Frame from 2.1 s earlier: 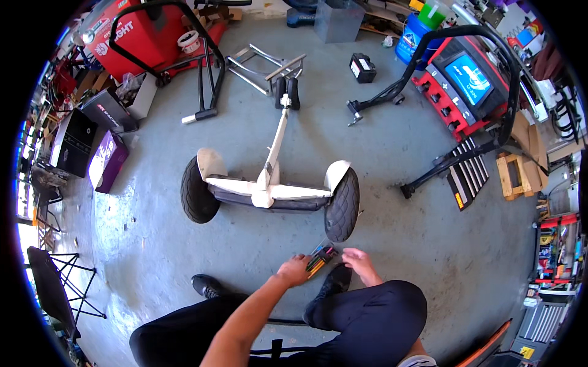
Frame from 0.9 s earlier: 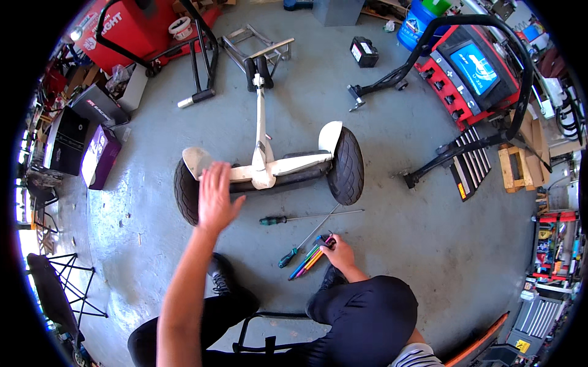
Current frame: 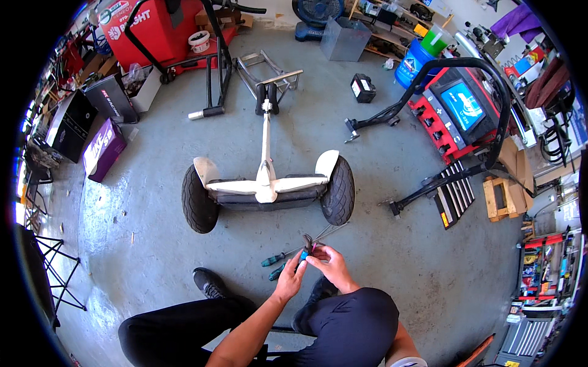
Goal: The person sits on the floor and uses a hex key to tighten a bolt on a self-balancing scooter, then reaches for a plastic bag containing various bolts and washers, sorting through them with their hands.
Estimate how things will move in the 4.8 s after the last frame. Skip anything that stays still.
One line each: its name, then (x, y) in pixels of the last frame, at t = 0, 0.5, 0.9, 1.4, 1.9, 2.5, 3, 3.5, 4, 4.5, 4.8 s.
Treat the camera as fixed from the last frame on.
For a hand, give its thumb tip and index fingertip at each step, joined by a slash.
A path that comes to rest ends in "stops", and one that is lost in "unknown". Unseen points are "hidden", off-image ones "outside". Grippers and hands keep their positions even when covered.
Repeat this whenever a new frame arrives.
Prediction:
multicolored hex key set in black holder: (306, 254) (306, 259) (310, 256) (312, 256) (318, 254) (312, 264) (330, 292) (331, 287) (327, 288) (309, 293) (292, 292)
left hand: (305, 264)/(301, 250) (297, 258)/(308, 258) (300, 258)/(304, 250) (307, 260)/(307, 253) (299, 248)/(321, 252) (315, 251)/(319, 231) (328, 272)/(314, 225) (328, 271)/(309, 233) (328, 273)/(312, 235) (303, 267)/(306, 247) (298, 251)/(302, 246)
right hand: (310, 259)/(314, 248) (307, 259)/(314, 247) (309, 258)/(312, 246) (313, 259)/(317, 251) (321, 254)/(329, 233) (328, 255)/(334, 236) (334, 263)/(341, 221) (328, 261)/(336, 229) (327, 263)/(337, 234) (350, 246)/(349, 226) (328, 260)/(326, 231)

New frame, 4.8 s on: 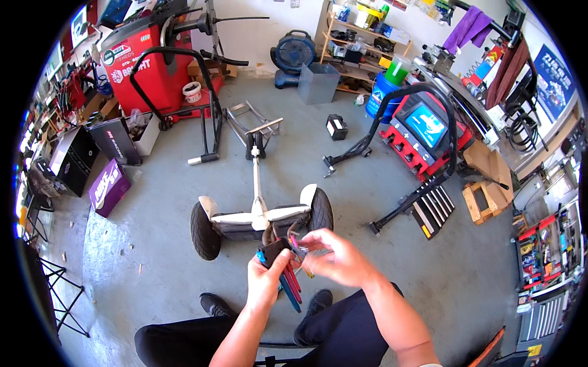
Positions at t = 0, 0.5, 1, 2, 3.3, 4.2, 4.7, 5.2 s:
multicolored hex key set in black holder: (281, 260) (288, 263) (292, 263) (295, 265) (271, 259) (259, 334) (254, 308) (286, 310)
pink hex key: hidden (305, 248) (310, 253) (310, 260) (266, 248) (271, 340) (321, 240) (302, 240)
left hand: (287, 254)/(291, 251) (284, 257)/(289, 250) (296, 261)/(288, 253) (310, 266)/(304, 255) (248, 247)/(277, 234) (264, 349)/(260, 336) (267, 321)/(257, 309) (298, 321)/(295, 310)
right hand: (310, 256)/(306, 236) (315, 258)/(308, 244) (314, 268)/(310, 246) (310, 247)/(315, 245) (285, 281)/(292, 273) (285, 344)/(287, 343) (320, 256)/(317, 258) (301, 256)/(301, 257)

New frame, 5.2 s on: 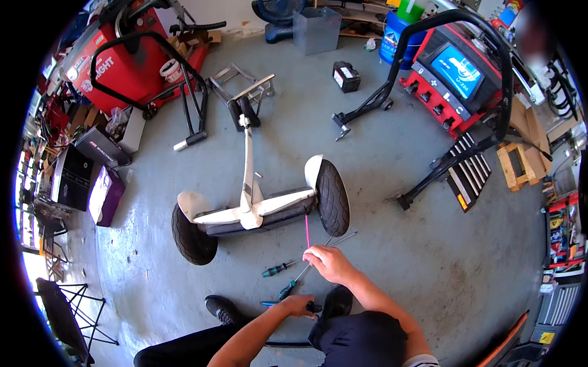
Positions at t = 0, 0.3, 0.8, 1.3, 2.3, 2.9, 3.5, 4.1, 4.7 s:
multicolored hex key set in black holder: (300, 306) (286, 304) stops
pink hex key: (308, 233) (311, 232) (309, 233) (311, 233) (316, 227) (320, 222) (316, 217) (314, 215) (319, 227)
left hand: (314, 317)/(311, 303) (309, 277)/(308, 263) (308, 222)/(308, 221) (310, 221)/(310, 220) (318, 228)/(322, 233) (314, 222)/(328, 230) (312, 216)/(322, 223) (310, 210)/(320, 218) (309, 207)/(316, 213)
right hand: (308, 256)/(307, 256) (312, 253)/(311, 254) (323, 243)/(310, 252) (313, 248)/(316, 262) (315, 246)/(327, 254) (323, 245)/(328, 251) (325, 242)/(329, 248) (319, 240)/(329, 248) (327, 237)/(325, 249)

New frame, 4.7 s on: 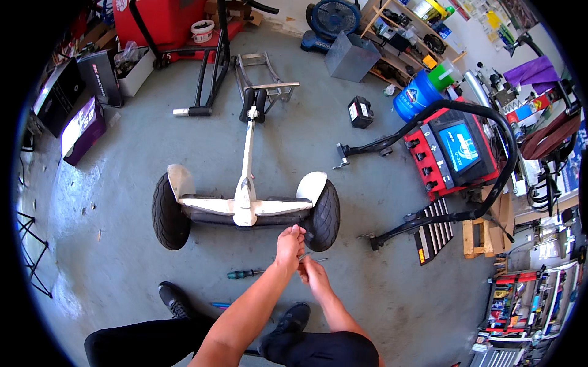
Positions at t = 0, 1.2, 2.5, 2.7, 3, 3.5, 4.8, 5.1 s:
pink hex key: (300, 246) (290, 256) (311, 230) (308, 230) (314, 229) (310, 229) (290, 234) (281, 242)
left hand: (296, 225)/(302, 232) (285, 242)/(288, 244) (295, 232)/(300, 232) (293, 231)/(299, 231) (300, 237)/(291, 210) (298, 231)/(291, 198) (256, 261)/(259, 258) (277, 244)/(283, 247)
right hand: (305, 257)/(299, 267) (295, 267)/(298, 261) (321, 227)/(319, 226) (318, 226)/(317, 225) (318, 226)/(318, 225) (313, 224)/(313, 225) (288, 241)/(297, 238) (292, 246)/(296, 248)

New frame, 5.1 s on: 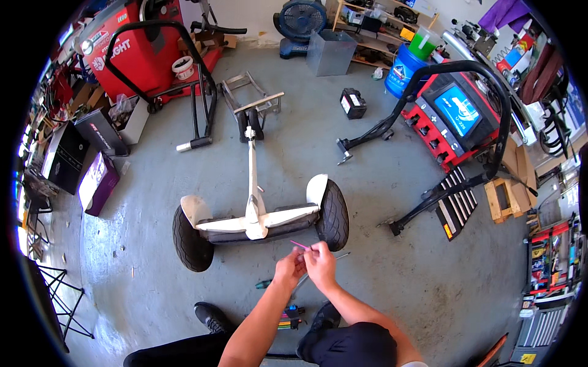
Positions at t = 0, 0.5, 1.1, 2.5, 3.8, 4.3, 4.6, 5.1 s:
pink hex key: (302, 246) (318, 248) (317, 250) (311, 246) stops
left hand: (299, 249)/(305, 250) (316, 242)/(317, 236) (316, 241)/(317, 234) (312, 239)/(313, 238) stops
right hand: (312, 248)/(316, 249) (326, 264)/(326, 265) (320, 266)/(321, 267) (313, 262)/(314, 260) (321, 255)/(313, 263) (313, 261)/(314, 258) (319, 259)/(312, 262) (312, 259)/(309, 258)

